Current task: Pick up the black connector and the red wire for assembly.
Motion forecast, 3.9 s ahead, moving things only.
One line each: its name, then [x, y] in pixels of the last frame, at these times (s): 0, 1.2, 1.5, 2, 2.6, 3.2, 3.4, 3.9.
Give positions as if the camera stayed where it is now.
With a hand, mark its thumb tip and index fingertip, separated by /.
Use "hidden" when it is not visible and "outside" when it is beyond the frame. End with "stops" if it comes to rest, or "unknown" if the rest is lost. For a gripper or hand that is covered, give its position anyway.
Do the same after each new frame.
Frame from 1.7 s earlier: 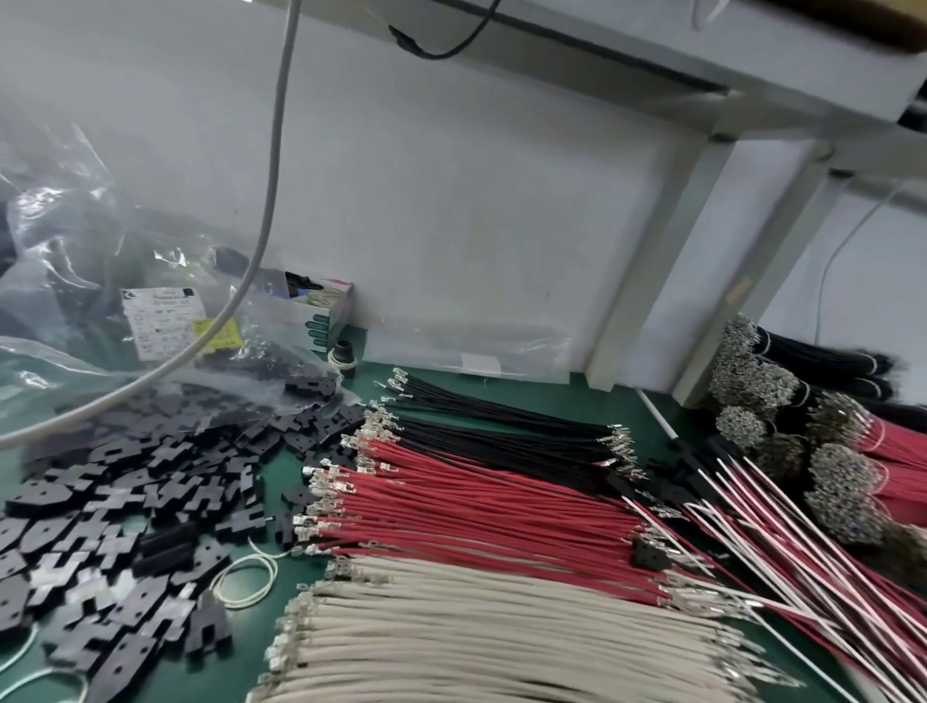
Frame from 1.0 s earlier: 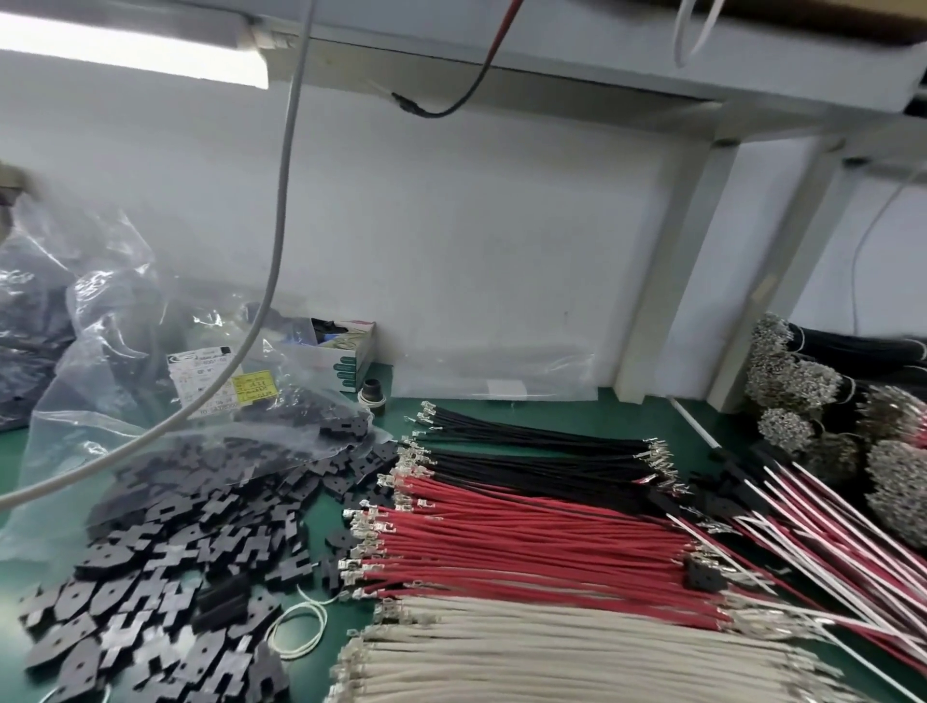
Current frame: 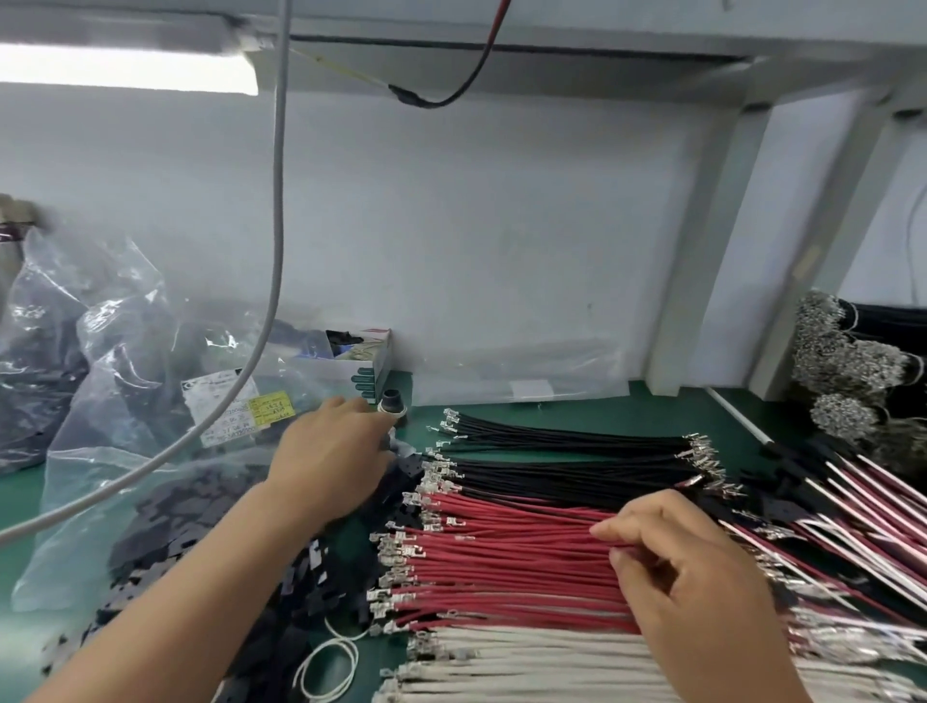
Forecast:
black plastic connector: hidden [348, 502] [363, 501] [379, 496] [389, 516] [391, 508] [390, 495] [410, 509]
black wire with terminals: hidden hidden [566, 479] [608, 433] [579, 457] [577, 442] [628, 387] [593, 518]
left hand: [390, 439]/[396, 419] [374, 501]/[389, 458] [388, 520]/[400, 486] [396, 521]/[408, 493] [406, 541]/[430, 506] [404, 530]/[424, 493] [405, 516]/[412, 477] [423, 539]/[425, 493]
right hand: [611, 565]/[585, 552] [490, 480]/[486, 477] [499, 467]/[496, 479] [554, 380]/[542, 382] [508, 446]/[502, 438] [547, 426]/[538, 436] [560, 360]/[549, 358] [516, 498]/[511, 498]

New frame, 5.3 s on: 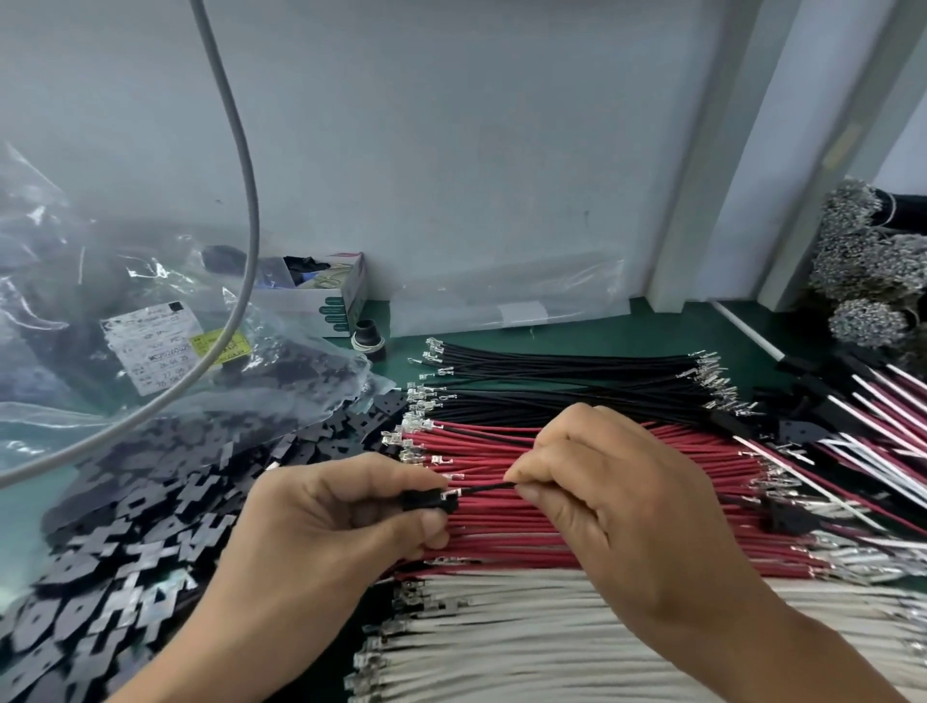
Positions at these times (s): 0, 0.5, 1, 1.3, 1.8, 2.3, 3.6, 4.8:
black plastic connector: [424, 500] [424, 497] [423, 504] [376, 439] [359, 427] [406, 454] [416, 456] [399, 481]
black wire with terminals: [637, 493] [625, 504] [612, 506] [559, 455] [552, 443] [576, 461] [599, 460] [579, 497]
red wire with terminals: hidden hidden hidden hidden [590, 473] [607, 479] [615, 484] [578, 488]
left hand: [446, 539]/[450, 488] [442, 531]/[448, 483] [442, 528]/[452, 488] [392, 465]/[386, 409] [371, 448]/[373, 407] [398, 464]/[404, 442] [442, 509]/[437, 439] [421, 498]/[422, 468]
right hand: [523, 468]/[515, 480] [503, 480]/[495, 484] [479, 479]/[488, 493] [497, 473]/[491, 468] [502, 476]/[484, 477] [520, 463]/[490, 439] [513, 464]/[490, 465] [473, 618]/[473, 601]

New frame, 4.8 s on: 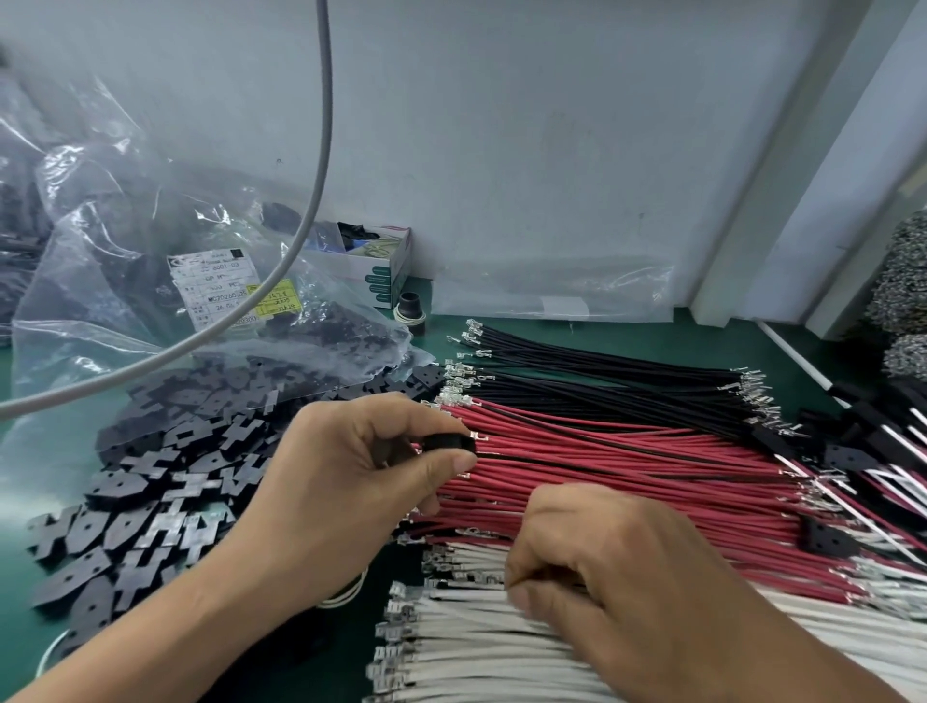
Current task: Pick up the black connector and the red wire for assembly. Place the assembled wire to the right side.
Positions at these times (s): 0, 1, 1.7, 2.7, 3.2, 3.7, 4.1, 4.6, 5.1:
black plastic connector: [448, 444] [452, 445] [464, 465] [404, 378] hidden hidden hidden hidden hidden
black wire with terminals: [630, 483] [633, 485] hidden [606, 428] hidden hidden hidden hidden hidden
red wire with terminals: [630, 474] hidden hidden [606, 422] hidden hidden hidden hidden hidden
white wire with terminals: [623, 597] [708, 497] [693, 528] [609, 422] hidden hidden hidden hidden hidden
black wire with terminals: hidden hidden hidden hidden hidden hidden [608, 397] [651, 337] [767, 189]
left hand: [470, 463]/[471, 435] [465, 476]/[475, 435] [483, 499]/[495, 468] [431, 416]/[441, 375] unknown
right hand: [509, 586]/[506, 572] [574, 435]/[563, 446] [537, 457]/[530, 466] [574, 430]/[566, 408] unknown

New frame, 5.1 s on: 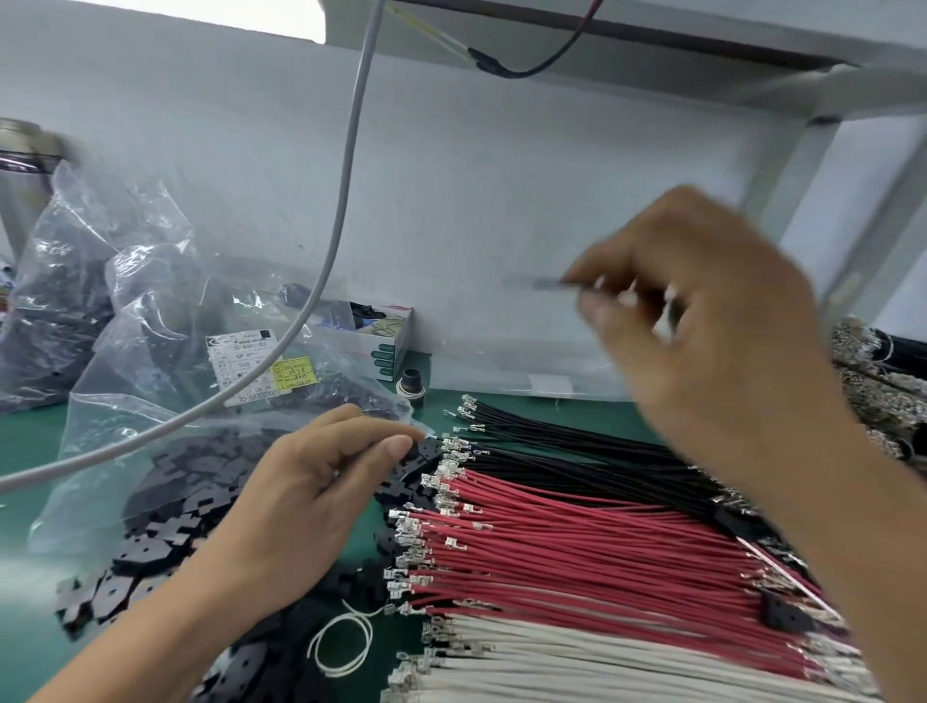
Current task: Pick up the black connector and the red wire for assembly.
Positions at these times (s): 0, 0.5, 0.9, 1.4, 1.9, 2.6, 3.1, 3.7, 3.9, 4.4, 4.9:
black plastic connector: [348, 464] [448, 489] [456, 506] [478, 515] [473, 529] [473, 542] [435, 480] [420, 460] [424, 464] [463, 493] [463, 524]
black wire with terminals: [695, 341] [665, 538] [662, 536] [644, 548] [644, 551] [654, 571] [601, 506] [588, 490] [591, 493] hidden hidden
red wire with terminals: hidden hidden hidden hidden hidden hidden hidden [626, 523] [644, 532] [644, 535] [647, 555]
left hand: [398, 450]/[423, 433] [443, 475]/[471, 484] [443, 499]/[488, 486] [467, 518]/[490, 502] [481, 558]/[499, 518] [483, 562]/[503, 541] [445, 500]/[460, 466] [425, 474]/[433, 442] [428, 478]/[434, 448] [456, 499]/[468, 481] [465, 515]/[471, 512]
right hand: [593, 280]/[576, 282] [571, 500]/[550, 493] [574, 505]/[555, 495] [561, 503]/[541, 500] [550, 513]/[532, 513] [518, 526]/[512, 538] [525, 519]/[534, 524] [545, 508]/[521, 504] [571, 505]/[546, 500] [560, 505]/[534, 509] [564, 511]/[541, 525]

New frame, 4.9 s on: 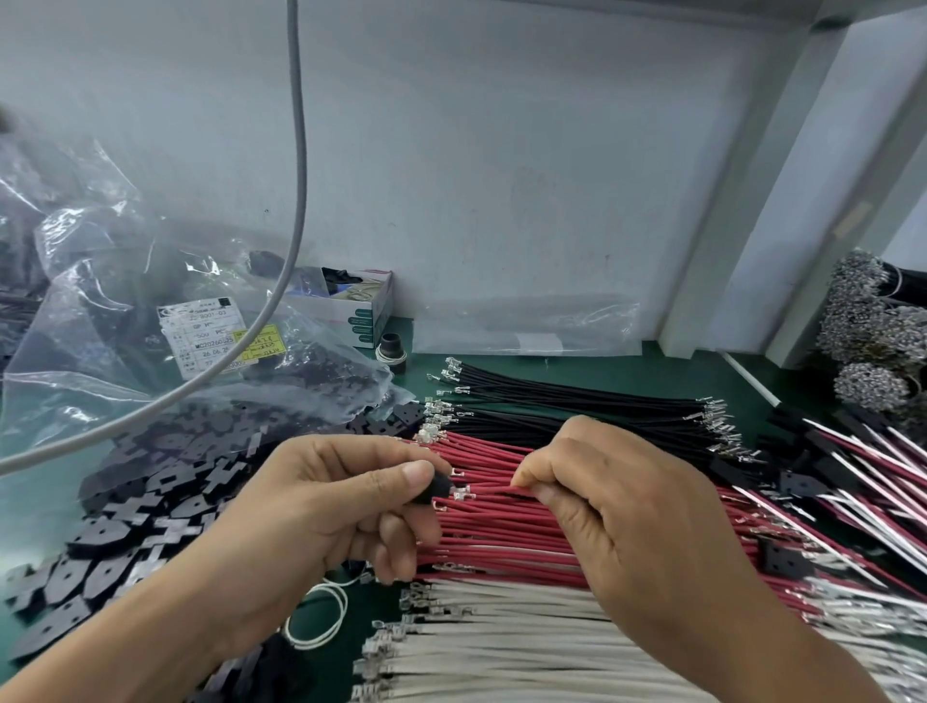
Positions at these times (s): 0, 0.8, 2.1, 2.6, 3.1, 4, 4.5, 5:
black plastic connector: [432, 486] [428, 491] [416, 474] [418, 474] [419, 488] [430, 512] [433, 468] [607, 468]
black wire with terminals: hidden [619, 522] [580, 506] [581, 510] [598, 522] [605, 512] [609, 506] hidden
red wire with terminals: [630, 507] [627, 517] hidden hidden hidden hidden [608, 499] [773, 499]
white wire with terminals: hidden hidden [644, 553] [645, 537] [650, 542] [644, 555] [646, 509] [789, 498]
left hand: [429, 476]/[443, 473] [454, 512]/[465, 483] [431, 500]/[440, 465] [438, 503]/[446, 465] [444, 513]/[451, 487] [461, 527]/[466, 507] [447, 494]/[452, 464] [380, 487]/[407, 463]
right hand: [540, 466]/[517, 483] [500, 493]/[499, 510] [506, 506]/[495, 509] [513, 486]/[491, 484] [502, 488]/[486, 483] [491, 503]/[492, 519] [507, 467]/[506, 468] unknown

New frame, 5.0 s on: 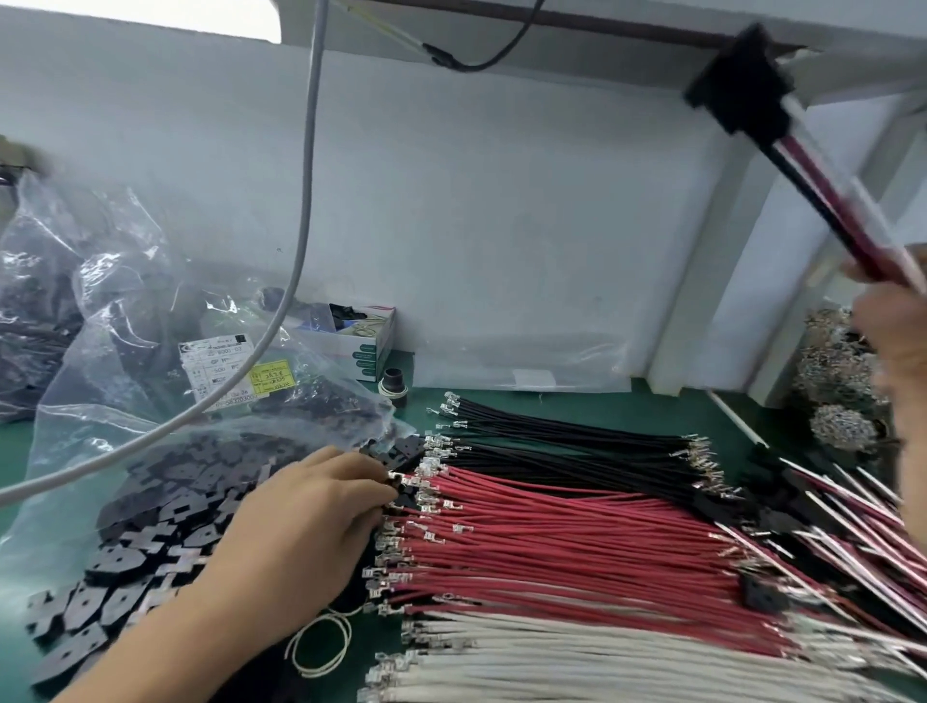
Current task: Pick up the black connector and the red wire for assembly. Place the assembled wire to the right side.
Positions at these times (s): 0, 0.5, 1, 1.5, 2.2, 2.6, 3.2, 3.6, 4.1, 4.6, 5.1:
black plastic connector: [595, 505] [714, 506] stops
black plastic connector: hidden hidden hidden [343, 489] [367, 484] [365, 477] [426, 503] [428, 509] [429, 513] [430, 521] [433, 521]
red wire with terminals: [738, 535] [828, 536] stops
white wire with terminals: [752, 534] [828, 529] stops
black wire with terminals: hidden hidden [575, 458] [632, 344] [755, 289] [736, 292] [606, 531] [606, 531] [611, 539] [608, 547] [604, 551]
left hand: [382, 518]/[409, 495] [355, 548]/[382, 506] [352, 462]/[366, 447] [384, 475]/[397, 451] [386, 487]/[403, 457] [384, 491]/[403, 457] [437, 538]/[440, 494] [439, 536]/[443, 495] [443, 541]/[446, 506] [437, 546]/[449, 512] [442, 544]/[453, 512]

